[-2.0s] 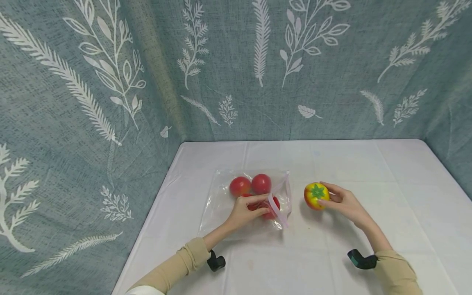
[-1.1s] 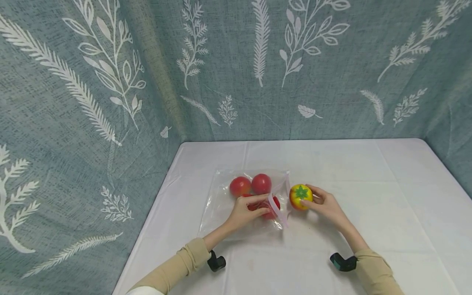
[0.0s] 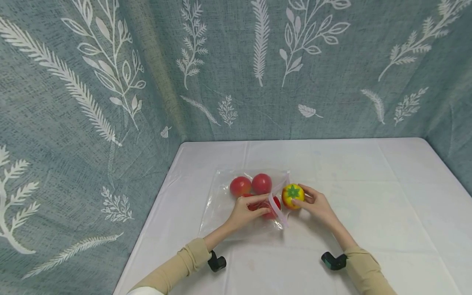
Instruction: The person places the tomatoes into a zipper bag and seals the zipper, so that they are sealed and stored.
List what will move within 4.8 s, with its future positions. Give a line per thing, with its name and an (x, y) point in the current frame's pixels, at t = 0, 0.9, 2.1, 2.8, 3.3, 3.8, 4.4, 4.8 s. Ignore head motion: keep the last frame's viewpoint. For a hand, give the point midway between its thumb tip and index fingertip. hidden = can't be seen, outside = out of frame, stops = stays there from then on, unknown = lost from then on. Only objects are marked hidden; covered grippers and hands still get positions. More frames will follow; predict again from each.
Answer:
red and yellow tomato with green top: (293, 196) (287, 198) (276, 200) stops
right hand: (285, 191) (278, 193) (269, 195) (265, 195) (264, 196) (265, 195) (276, 185) (283, 171)

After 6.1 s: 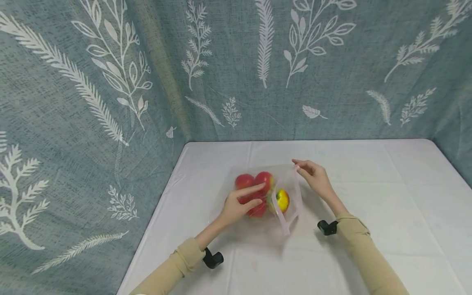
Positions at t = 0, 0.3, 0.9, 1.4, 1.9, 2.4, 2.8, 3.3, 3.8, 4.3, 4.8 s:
clear zipper bag with tomatoes: (262, 199) (271, 194) (281, 176) (293, 174) (300, 176) (301, 179) stops
red and yellow tomato with green top: (279, 201) (280, 198) (280, 184) (283, 179) (286, 175) (282, 177) (277, 179) stops
left hand: (252, 193) (249, 188) (239, 173) (245, 160) (244, 146) (248, 148) (247, 149) (244, 139) (284, 131) (320, 141) (335, 151)
right hand: (284, 167) (289, 159) (309, 139) (330, 135) (347, 142) (345, 152) (344, 153) (344, 152) (343, 153) (340, 153) (338, 154)

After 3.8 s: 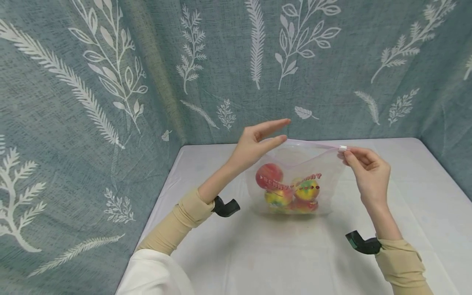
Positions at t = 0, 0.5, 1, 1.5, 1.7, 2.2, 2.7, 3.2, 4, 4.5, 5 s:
clear zipper bag with tomatoes: (292, 179) (291, 179) (292, 178) (291, 178) (291, 178) (291, 179) (291, 181) (292, 182) (301, 184) (302, 185) hidden
left hand: (276, 130) (310, 140) (324, 148) (323, 150) (322, 150) (315, 152) (298, 153) (286, 155) (250, 155) (245, 154) unknown
right hand: (332, 151) (330, 151) (327, 152) (325, 151) (325, 151) (323, 151) (325, 151) (328, 151) (345, 155) (348, 158) unknown

